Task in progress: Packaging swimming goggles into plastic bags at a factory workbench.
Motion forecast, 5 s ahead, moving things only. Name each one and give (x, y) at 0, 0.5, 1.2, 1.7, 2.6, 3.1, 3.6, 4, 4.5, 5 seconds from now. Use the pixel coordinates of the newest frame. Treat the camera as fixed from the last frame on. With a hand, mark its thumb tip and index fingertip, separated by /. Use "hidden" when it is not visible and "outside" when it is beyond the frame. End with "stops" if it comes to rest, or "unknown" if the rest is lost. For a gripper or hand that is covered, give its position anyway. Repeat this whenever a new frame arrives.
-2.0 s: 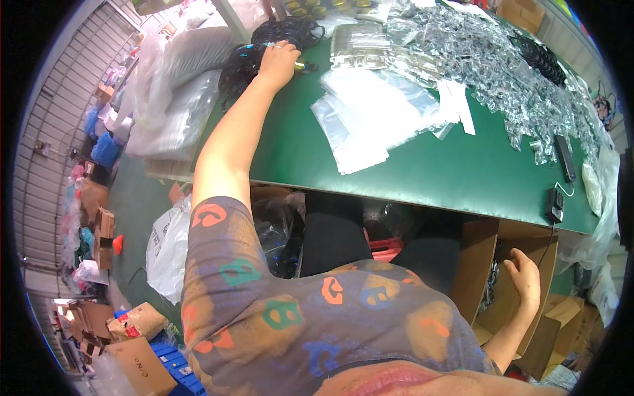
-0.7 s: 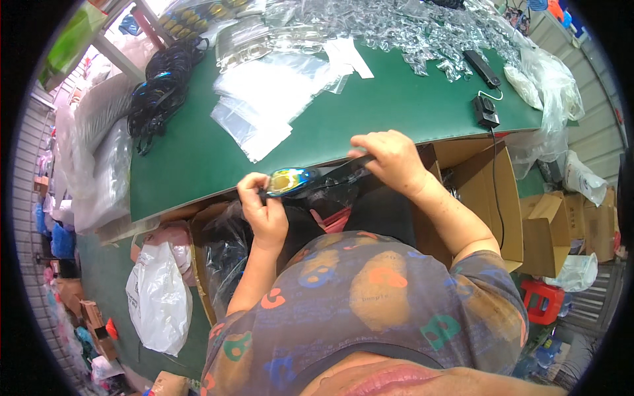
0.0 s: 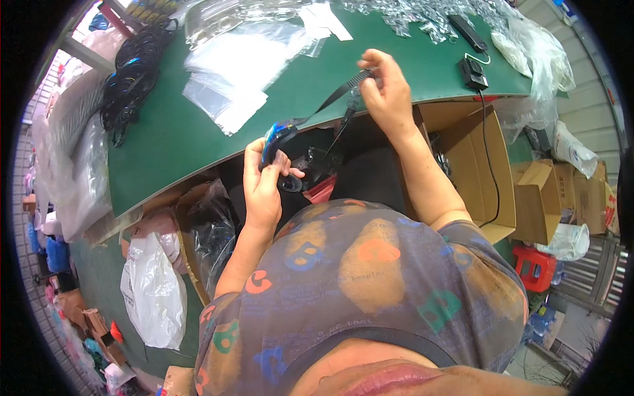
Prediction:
black swimming goggles with mirrored lenses: (279, 156) (259, 159) (267, 159) (305, 169) (283, 170) (292, 174) (297, 158) (303, 147) (287, 149) (305, 168)
clear molded plastic insert: hidden hidden hidden hidden (273, 8) outside (305, 145) (307, 150) (277, 149) (304, 165)
left hand: (281, 156)/(277, 142) (265, 153)/(267, 141) (274, 154)/(273, 142) (305, 165)/(305, 152) (285, 160)/(296, 159) (294, 163)/(304, 163) (284, 148)/(309, 147) (310, 155)/(311, 142) (280, 162)/(282, 145) (304, 168)/(307, 168)
right hand: (369, 75)/(367, 57) (393, 129)/(360, 107) (372, 104)/(366, 99) (376, 119)/(366, 104) (281, 14)/(288, 10) outside (310, 138)/(312, 136) (313, 147)/(309, 125) (323, 160)/(318, 161) (402, 36)/(406, 33)

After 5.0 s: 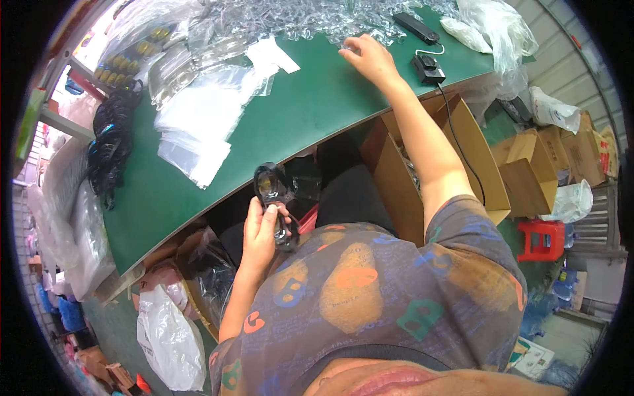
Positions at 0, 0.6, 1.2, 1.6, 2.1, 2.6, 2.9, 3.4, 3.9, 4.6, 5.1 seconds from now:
black swimming goggles with mirrored lenses: (275, 206) (284, 192) (274, 202) (287, 199) (295, 219) (284, 196) (293, 202) (286, 205) (256, 204) (268, 199) (269, 203)
clear molded plastic insert: (274, 203) (281, 188) (272, 198) (285, 195) hidden hidden hidden hidden hidden hidden hidden
small clear plastic accessory packet: (351, 48) (283, 197) (274, 206) (292, 204) hidden hidden hidden hidden hidden hidden hidden
white paper strip: hidden hidden (294, 84) (297, 131) (263, 191) (271, 200) (285, 200) (281, 202) (244, 198) (268, 198) (269, 204)
white paper strip: hidden hidden (297, 82) (302, 124) (280, 167) (295, 183) (317, 73) hidden hidden (297, 68) (297, 68)
left hand: (274, 206)/(278, 205) (272, 190)/(290, 181) (276, 205)/(280, 188) (289, 202)/(295, 192) (284, 202)/(293, 193) (282, 203)/(284, 189) (297, 211)/(296, 201) (291, 209)/(286, 193) (245, 207)/(258, 194) (260, 200)/(274, 188) (272, 210)/(278, 200)
right hand: (343, 51)/(348, 47) (303, 215)/(298, 208) (305, 114)/(309, 87) (326, 141)/(330, 137) (307, 198)/(300, 193) (307, 230)/(306, 223) (322, 77)/(329, 64) (272, 189)/(255, 141) (293, 200)/(274, 206) (260, 162)/(262, 151) (257, 160)/(257, 154)

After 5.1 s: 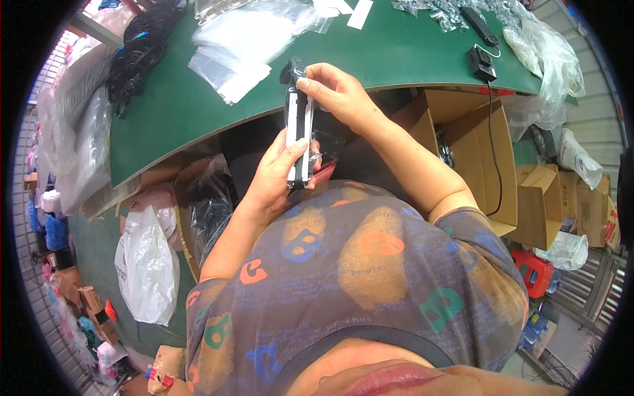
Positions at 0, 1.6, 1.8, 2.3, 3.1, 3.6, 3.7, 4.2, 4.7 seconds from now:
black swimming goggles with mirrored lenses: (299, 134) (302, 193) (301, 186) (316, 152) (372, 125) (377, 125) (370, 129) (350, 128) (364, 128)
white paper strip: (299, 134) (300, 193) (301, 184) (317, 145) hidden hidden hidden hidden hidden
clear plastic bag: hidden hidden hidden hidden (333, 42) (318, 142) (320, 154) (330, 144) (330, 145)
left hand: (302, 140)/(308, 133) (304, 166)/(322, 174) (300, 162)/(322, 178) (323, 162)/(327, 135) (357, 102)/(350, 52) (316, 151)/(318, 152) (314, 152)/(312, 156) (328, 156)/(327, 153) (299, 140)/(292, 138)
right hand: (301, 86)/(300, 82) (329, 181)/(291, 159) (324, 178)/(307, 158) (326, 190)/(321, 173) (358, 145)/(359, 140) (363, 143)/(356, 129) (357, 147)/(350, 136) (336, 154)/(336, 144) (346, 145)/(349, 139)

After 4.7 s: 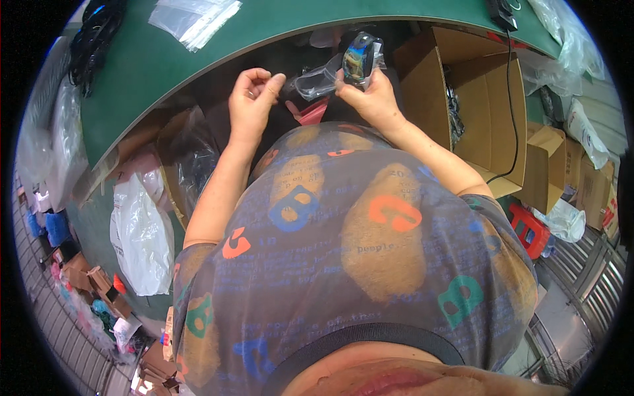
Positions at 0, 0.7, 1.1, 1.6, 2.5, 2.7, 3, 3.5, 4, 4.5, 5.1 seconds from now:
black swimming goggles with mirrored lenses: (359, 61) (321, 98) (308, 83) (318, 86) (311, 85) (306, 78) (323, 86) (309, 95) (309, 92) (306, 82) (304, 85)
clear plastic bag: (317, 82) (311, 84) (286, 69) (307, 68) (291, 80) (275, 75) (302, 65) (281, 71) (283, 72) (293, 64) (296, 76)
left hand: (280, 79)/(271, 77) (301, 83)/(299, 78) (309, 97)/(305, 93) (303, 95)/(301, 92) (306, 93)/(304, 87) (310, 99)/(309, 93) (305, 99)/(302, 94) (313, 93)/(315, 82) (291, 69)/(309, 77) (293, 85)/(276, 75) (290, 84)/(291, 81)
right hand: (337, 82)/(340, 74) (337, 116)/(335, 93) (311, 108)/(324, 102) (316, 90)/(310, 95) (323, 101)/(326, 86) (314, 97)/(318, 97) (322, 91)/(311, 89) (311, 108)/(302, 103) (318, 111)/(312, 82) (312, 92)/(306, 77) (310, 90)/(307, 80)

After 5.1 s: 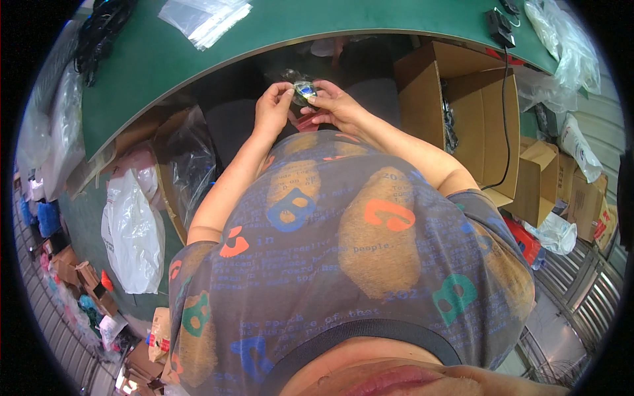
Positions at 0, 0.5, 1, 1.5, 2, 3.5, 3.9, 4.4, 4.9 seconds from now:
black swimming goggles with mirrored lenses: (305, 92) (308, 93) (312, 96) (323, 123) (311, 120) (323, 120) (330, 116) stops
clear plastic bag: (298, 83) (302, 87) (310, 90) (319, 117) (310, 117) (321, 108) (329, 107) (333, 105) (328, 102)
left hand: (291, 90)/(293, 87) (308, 103)/(307, 99) (314, 103)/(300, 107) (326, 129)/(299, 125) (321, 116)/(314, 88) (322, 118)/(323, 109) (321, 102)/(322, 100) (330, 119)/(325, 101) (324, 108)/(307, 69)
right hand: (311, 98)/(308, 88) (306, 89)/(311, 86) (323, 95)/(322, 90) (325, 82)/(307, 97) (315, 89)/(304, 117) (319, 88)/(304, 109) (353, 87)/(336, 91) (347, 91)/(343, 90) (346, 91)/(341, 86)

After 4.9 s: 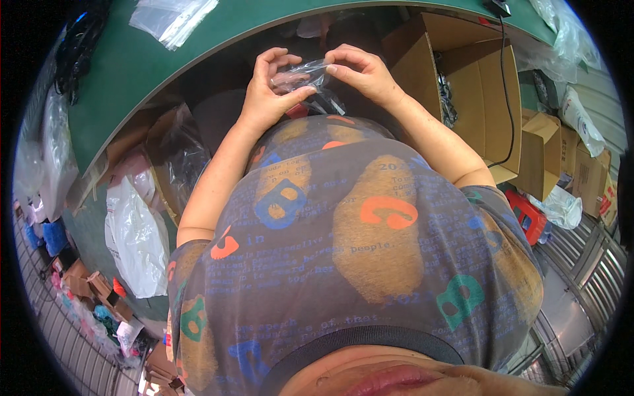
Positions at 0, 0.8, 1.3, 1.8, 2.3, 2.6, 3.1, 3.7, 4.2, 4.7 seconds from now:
black swimming goggles with mirrored lenses: (321, 99) (321, 96) (322, 97) (324, 99) (328, 100) (329, 101) (329, 104) (333, 105) (322, 98) (459, 93)
clear plastic bag: (313, 85) (313, 84) (312, 83) (314, 84) (317, 85) (317, 86) (322, 94) (333, 103) (321, 96) (460, 89)
left hand: (309, 92)/(286, 53) (318, 94)/(292, 50) (320, 93)/(293, 49) (326, 93)/(298, 46) (331, 89)/(306, 43) (334, 89)/(310, 42) (336, 90)/(300, 31) (341, 92)/(300, 29) (317, 81)/(315, 81) (171, 73)/(170, 74)
right hand: (331, 71)/(326, 67) (327, 70)/(322, 69) (323, 74)/(318, 72) (326, 75)/(321, 70) (326, 74)/(324, 66) (325, 73)/(323, 67) (321, 77)/(313, 70) (308, 78)/(317, 70) (332, 78)/(333, 72) (492, 87)/(492, 83)

